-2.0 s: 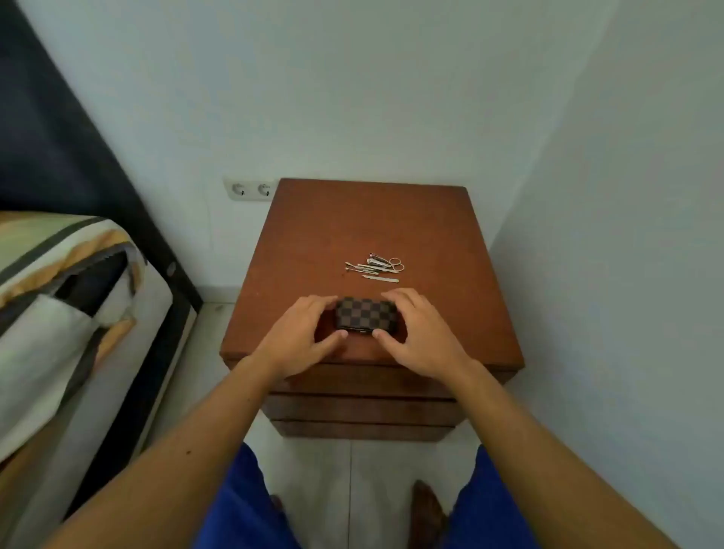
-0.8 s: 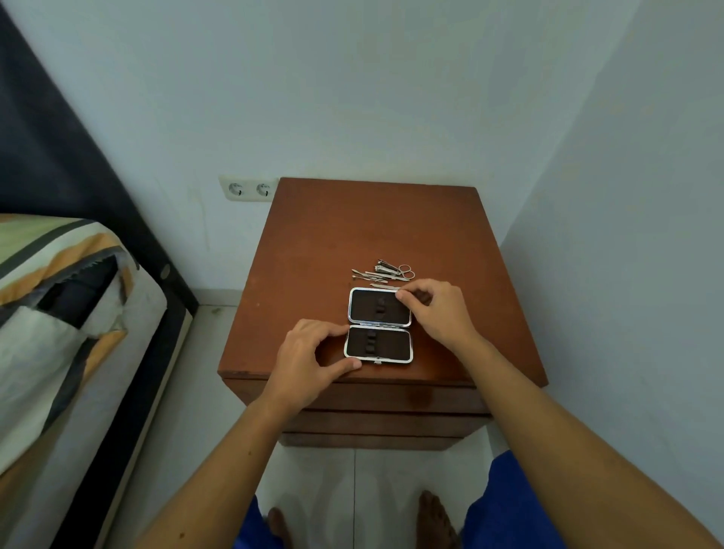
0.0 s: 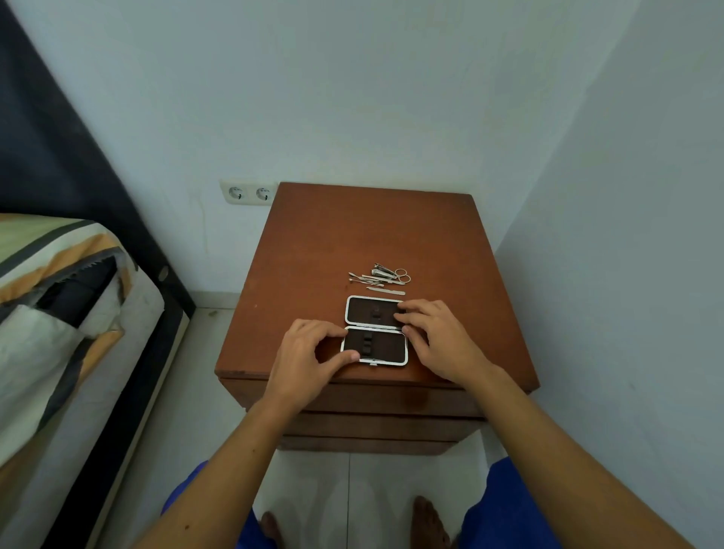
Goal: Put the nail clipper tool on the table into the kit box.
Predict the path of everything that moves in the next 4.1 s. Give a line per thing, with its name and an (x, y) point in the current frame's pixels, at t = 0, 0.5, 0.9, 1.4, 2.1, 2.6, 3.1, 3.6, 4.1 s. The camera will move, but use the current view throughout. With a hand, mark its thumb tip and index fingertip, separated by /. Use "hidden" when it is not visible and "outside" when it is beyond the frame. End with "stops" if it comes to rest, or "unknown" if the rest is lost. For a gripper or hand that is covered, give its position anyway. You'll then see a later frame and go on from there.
checkered manicure kit case: (376, 329) (386, 343) stops
flat metal nail file: (387, 291) (387, 291) (387, 291) (383, 288) (400, 292) (405, 308) (391, 330) (393, 348) (393, 346)
left hand: (357, 353)/(346, 333) (353, 317)/(350, 317) (350, 318)/(349, 319) stops
right hand: (405, 327)/(395, 315) (406, 370)/(403, 366) (403, 354)/(404, 351) (398, 293)/(399, 293) (417, 288)/(412, 279) (409, 289)/(404, 283) (392, 313)/(389, 308) (393, 355)/(389, 323) (394, 279)/(391, 276)

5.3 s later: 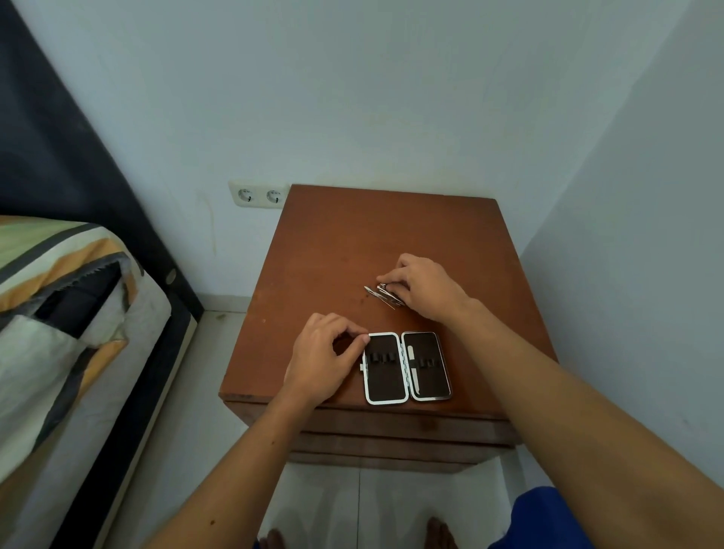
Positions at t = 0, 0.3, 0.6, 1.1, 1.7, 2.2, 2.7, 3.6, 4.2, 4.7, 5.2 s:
slim nail clipper: (389, 293) (394, 285) (398, 277) (391, 338) (391, 336) (393, 348) (394, 354) stops
wide nail clipper: (404, 282) (404, 282) (404, 282) (404, 282) (404, 282) (404, 282) (404, 282) (386, 283) (375, 342) (376, 358) (377, 362)
left hand: (365, 337)/(362, 340) (377, 360)/(368, 333) (386, 403)/(368, 330) (386, 407)/(369, 332) stops
right hand: (388, 285)/(377, 278) (393, 286)/(383, 280) (399, 282)/(392, 270) (392, 334)/(386, 321) (389, 329)/(388, 320) (389, 343)/(389, 332) (390, 363)/(392, 337) (396, 279)/(394, 277) (374, 328)/(374, 326) (372, 369)/(371, 342) (404, 299)/(401, 297)

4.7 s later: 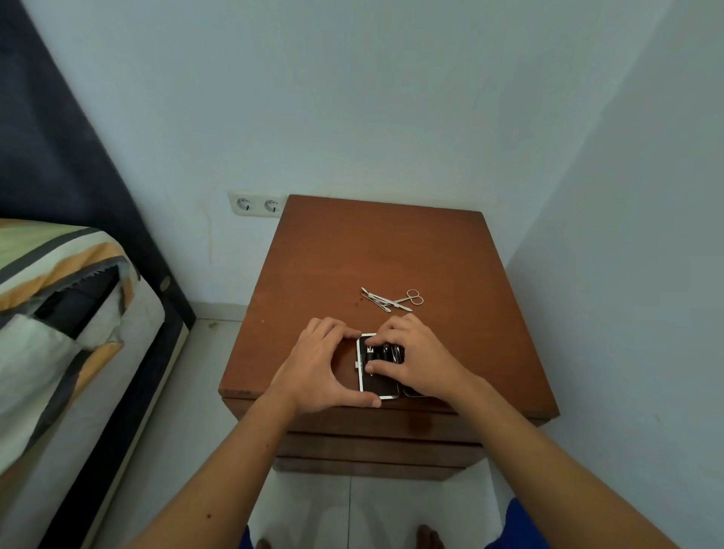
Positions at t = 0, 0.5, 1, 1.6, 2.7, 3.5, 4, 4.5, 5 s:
metal tweezers: hidden (384, 301) (391, 298) (408, 323) (395, 312) (419, 341) (418, 342) (417, 357) (419, 365)
right hand: (366, 367)/(365, 342) (396, 302)/(394, 300) (407, 295)/(401, 295) (422, 308)/(420, 304) (411, 310)/(406, 299) (415, 316)/(420, 310) (410, 323)/(416, 315) (410, 357)/(409, 323) (412, 378)/(411, 339)

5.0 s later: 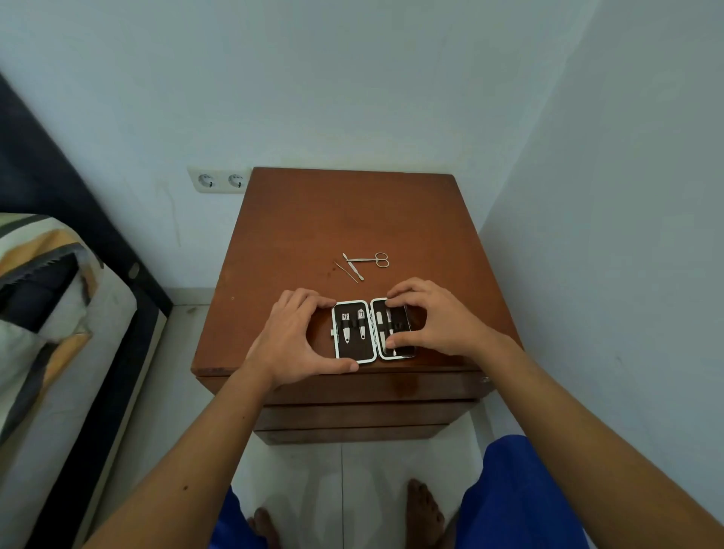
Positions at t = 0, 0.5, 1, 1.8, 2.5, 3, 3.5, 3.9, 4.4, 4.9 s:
small nail scissors: (372, 260) (371, 260) (375, 259) (376, 285) (385, 286) (392, 286) (371, 360) (363, 366) (360, 357) (356, 348)
right hand: (386, 342)/(385, 305) (376, 264)/(380, 251) (377, 268)/(383, 257) (386, 292)/(388, 290) (400, 274)/(394, 275) (395, 305)/(391, 286) (381, 369)/(371, 350) (377, 367)/(358, 351) (367, 362)/(360, 341) (358, 355)/(355, 332)

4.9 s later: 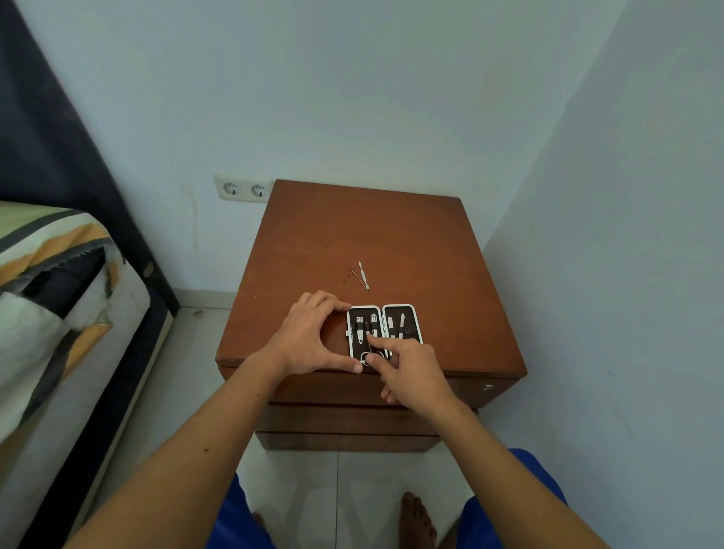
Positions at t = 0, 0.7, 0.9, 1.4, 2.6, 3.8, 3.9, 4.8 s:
thin metal ear pick: (356, 278) (356, 278) (356, 278) (352, 276) (405, 319) (409, 323) (409, 325) (410, 334)
right hand: (371, 355)/(368, 334) (374, 311)/(374, 314) (371, 280)/(369, 280) (358, 272)/(360, 277) (404, 311)/(402, 309) (400, 321)/(400, 301) (401, 322)/(400, 302) (410, 342)/(405, 318)

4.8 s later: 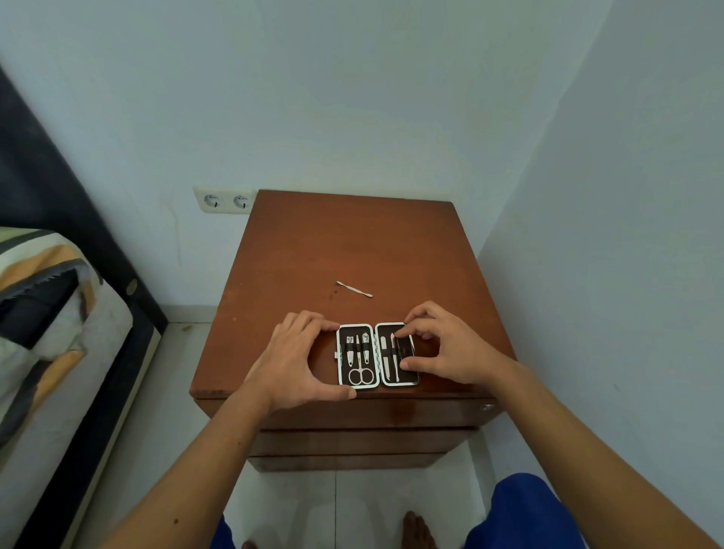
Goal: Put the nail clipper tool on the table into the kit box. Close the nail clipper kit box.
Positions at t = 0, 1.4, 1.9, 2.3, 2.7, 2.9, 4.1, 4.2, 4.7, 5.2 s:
checkered manicure kit case: (377, 354) (378, 354) (378, 354) (378, 353) (377, 354) (378, 354) (379, 351) (379, 348) (371, 335) (371, 335)
double-ended cuticle pusher: (354, 290) (411, 323) (409, 329) (409, 326) (408, 340) (410, 350) (409, 341) stops
left hand: (356, 393)/(340, 324) (355, 393)/(338, 323) (356, 394)/(339, 325) (356, 394)/(339, 327) (355, 394)/(339, 325) (356, 393)/(339, 325) (356, 392)/(340, 325) (355, 386)/(338, 335) (349, 373)/(330, 358) (349, 374)/(335, 345)
right hand: (401, 363)/(396, 336) (429, 309)/(423, 305) (414, 312)/(412, 306) (414, 310)/(412, 305) (405, 345)/(401, 322) (406, 358)/(401, 323) (416, 379)/(405, 324) (421, 368)/(410, 327) (407, 321)/(386, 305) (397, 302)/(394, 301)

